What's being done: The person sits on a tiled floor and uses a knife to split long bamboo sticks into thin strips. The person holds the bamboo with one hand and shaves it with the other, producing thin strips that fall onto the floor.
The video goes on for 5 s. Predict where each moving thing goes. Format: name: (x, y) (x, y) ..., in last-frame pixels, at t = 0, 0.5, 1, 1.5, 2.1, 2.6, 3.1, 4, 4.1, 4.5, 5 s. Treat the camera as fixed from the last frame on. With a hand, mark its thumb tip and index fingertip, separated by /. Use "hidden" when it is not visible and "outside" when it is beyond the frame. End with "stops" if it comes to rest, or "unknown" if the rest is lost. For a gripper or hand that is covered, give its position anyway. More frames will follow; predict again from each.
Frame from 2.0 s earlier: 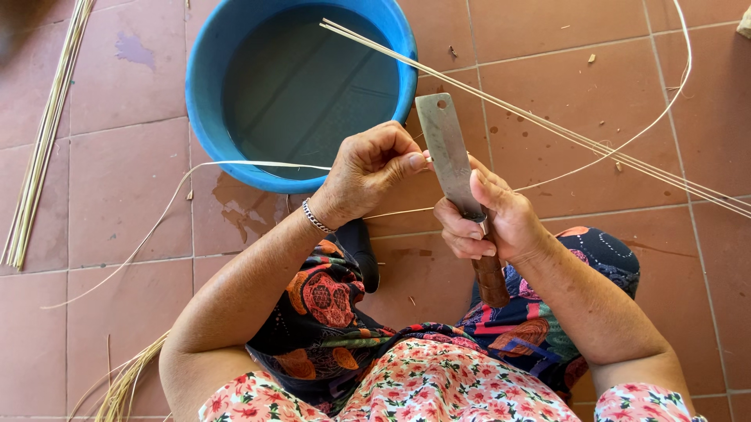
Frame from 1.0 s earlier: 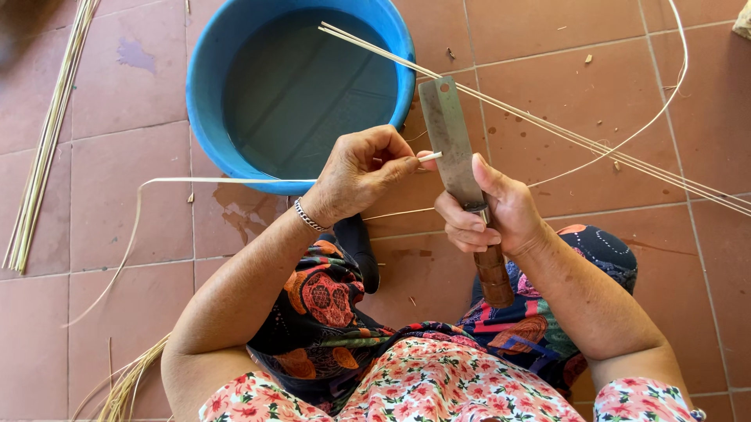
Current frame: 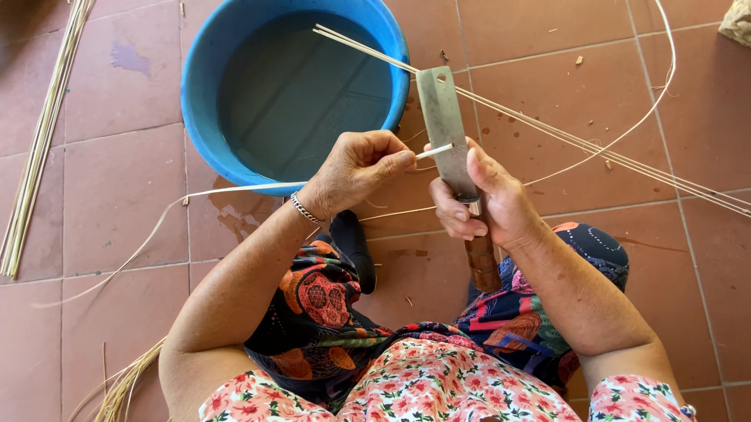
cleaver knife with wooden handle: (462, 183) (462, 186) (456, 183) (473, 179) (508, 389) hidden hidden (600, 279) (608, 246) (570, 187) (472, 280)
long pale bamboo strip: (293, 184) (299, 186) (305, 189) (306, 183) (300, 242) (298, 249) (298, 250) (304, 244) (314, 254) (366, 268) (378, 263)
left hand: (410, 158)/(412, 163) (420, 157)/(408, 164) (423, 155)/(413, 161) (413, 157)/(416, 157) (427, 352)/(437, 338) (383, 358)/(395, 346) (376, 367)/(392, 365) (412, 323)/(403, 300) (413, 314)/(400, 295) (413, 284)/(383, 275) (431, 280)/(382, 269)
right hand: (480, 152)/(428, 149) (481, 144)/(422, 161) (473, 148)/(428, 156) (494, 145)/(449, 154) (568, 389)/(509, 391) (560, 420)/outside outside (639, 295)/(534, 280) (652, 258)/(546, 238) (616, 176)/(532, 161) (515, 287)/(433, 259)

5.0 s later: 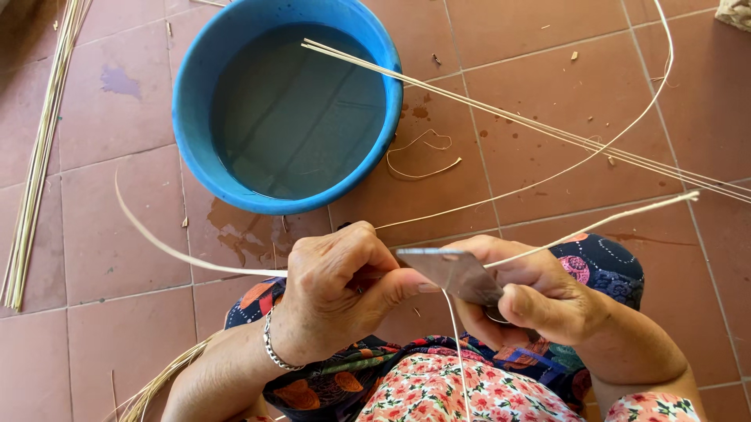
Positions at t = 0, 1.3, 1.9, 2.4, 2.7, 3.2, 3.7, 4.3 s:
cleaver knife with wooden handle: (472, 285) (509, 208) (500, 139) (492, 108) (481, 99) (473, 92) (494, 77) (428, 151)
long pale bamboo strip: (375, 272) (393, 233) (382, 191) (375, 168) (369, 157) (370, 148) (355, 140) (380, 134)
left hand: (430, 286)/(380, 277) (394, 237)/(382, 235) (390, 195)/(368, 195) (378, 173)/(368, 171) (373, 163)/(368, 160) (370, 159)/(368, 155) (357, 149)/(350, 147) (377, 140)/(375, 145)
right hand: (515, 291)/(431, 263) (537, 199)/(469, 199) (524, 106)/(463, 117) (507, 64)/(463, 83) (491, 54)/(455, 73) (479, 51)/(452, 66) (514, 33)/(478, 47) (422, 132)/(399, 135)

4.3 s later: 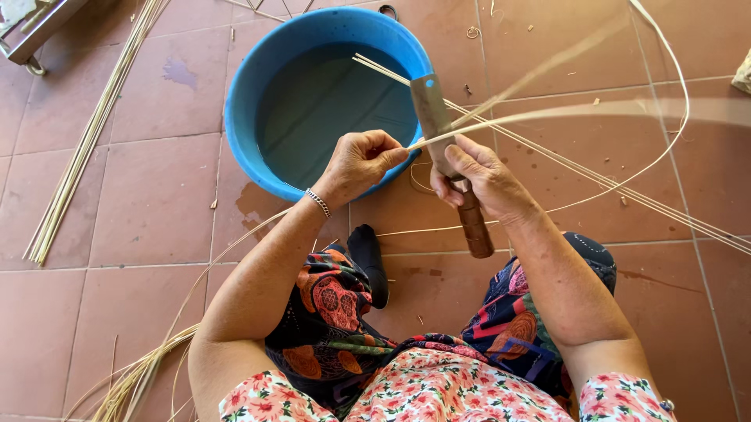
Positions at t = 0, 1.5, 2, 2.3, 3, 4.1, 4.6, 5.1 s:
cleaver knife with wooden handle: (449, 166) (500, 331) (472, 290) (498, 228) (520, 178) (483, 217) (499, 180) (509, 159)
long pale bamboo strip: (408, 148) (567, 418) (431, 297) (435, 264) (439, 221) (449, 215) (441, 189) (427, 173)
left hand: (405, 153)/(402, 158) (370, 324)/(358, 304) (398, 291)/(372, 290) (427, 265)/(408, 263) (437, 225)/(435, 214) (428, 216)/(411, 212) (429, 187)/(423, 182) (411, 176)/(407, 170)
right hand: (447, 149)/(426, 150) (435, 384)/(416, 364) (494, 301)/(486, 269) (495, 239)/(486, 230) (516, 177)/(499, 166) (480, 226)/(468, 212) (493, 180)/(474, 177) (499, 145)/(481, 146)

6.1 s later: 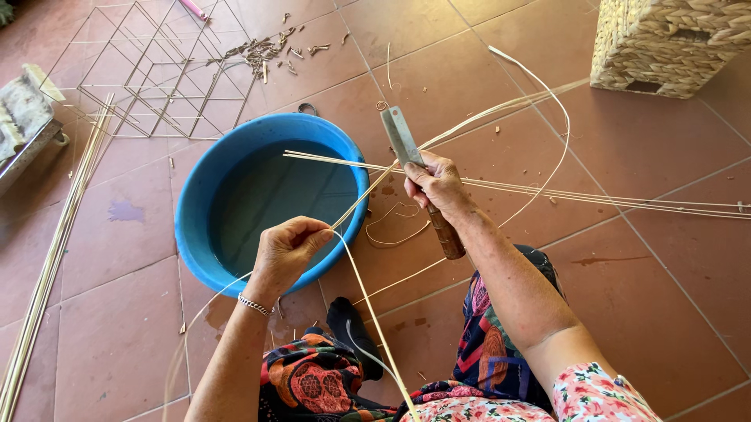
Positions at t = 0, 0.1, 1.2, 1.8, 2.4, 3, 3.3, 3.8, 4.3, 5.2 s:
cleaver knife with wooden handle: (421, 182) (424, 181) (398, 213) (402, 206) (397, 206) (387, 223) (376, 270) (494, 341) (420, 291) (438, 185)
long pale bamboo strip: (332, 229) (332, 228) (356, 225) (351, 226) (354, 206) (366, 213) (371, 280) (557, 412) (397, 324) (354, 253)
left hand: (331, 237)/(330, 232) (328, 236)/(327, 232) (351, 230)/(351, 227) (344, 233)/(345, 231) (336, 220)/(337, 222) (359, 219)/(358, 222) (353, 287)/(347, 285) (355, 376)/(346, 363) (342, 311)/(333, 300) (348, 257)/(343, 253)
right hand: (406, 164)/(397, 166) (409, 162)/(398, 161) (378, 197)/(372, 206) (384, 189)/(381, 197) (383, 183)/(370, 181) (374, 215)/(367, 215) (393, 296)/(378, 278) (417, 411)/(408, 395) (442, 309)/(435, 271) (429, 175)/(420, 171)

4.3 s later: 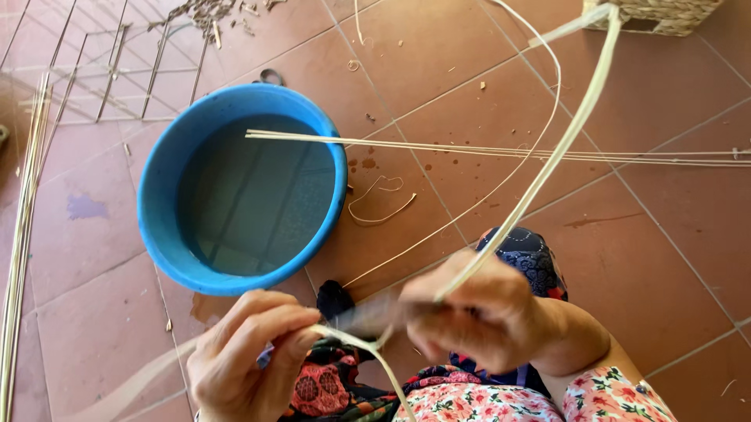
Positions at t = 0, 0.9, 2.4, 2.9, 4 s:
cleaver knife with wooden handle: (399, 313) (417, 169) (389, 188) (395, 174) (359, 212)
long pale bamboo strip: (378, 345) (329, 254) (346, 217) (337, 215) (345, 206)
left hand: (318, 326)/(306, 316) (322, 260)/(316, 256) (331, 234)/(331, 227) (327, 229)/(323, 229) (333, 223)/(327, 229)
right hand: (427, 327)/(413, 294) (406, 159)/(396, 154) (370, 178)/(362, 184) (376, 157)/(372, 166) (347, 216)/(333, 210)

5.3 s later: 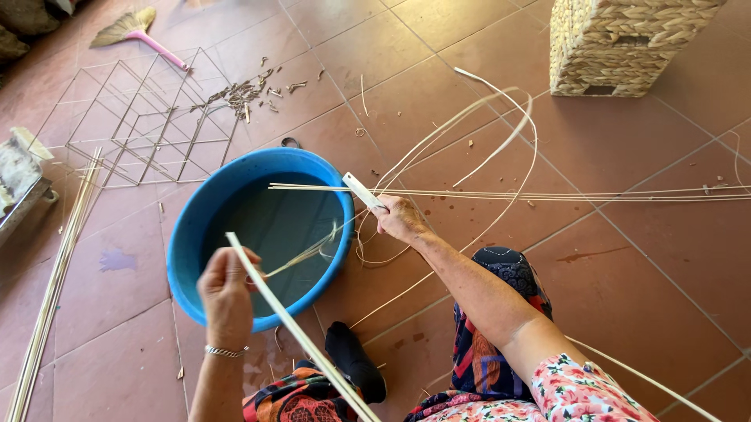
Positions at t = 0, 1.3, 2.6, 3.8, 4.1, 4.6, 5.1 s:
cleaver knife with wooden handle: (381, 210) (372, 281) (391, 217) (355, 252) (378, 231) (355, 251) (349, 254)
long pale bamboo strip: (334, 233) (322, 220) (339, 218) (331, 249) (328, 235) (341, 246) (317, 245)
left hand: (239, 251)/(255, 261) (284, 253)/(288, 253) (208, 301)/(205, 296) (293, 280)/(293, 278) (239, 295)/(239, 294) (276, 291)/(270, 266) (303, 269)/(310, 266)
right hand: (374, 207)/(372, 212) (353, 257)/(336, 261) (387, 177)/(357, 185) (340, 221)/(318, 236) (366, 196)/(341, 208) (337, 227)/(323, 240) (328, 234)/(314, 239)

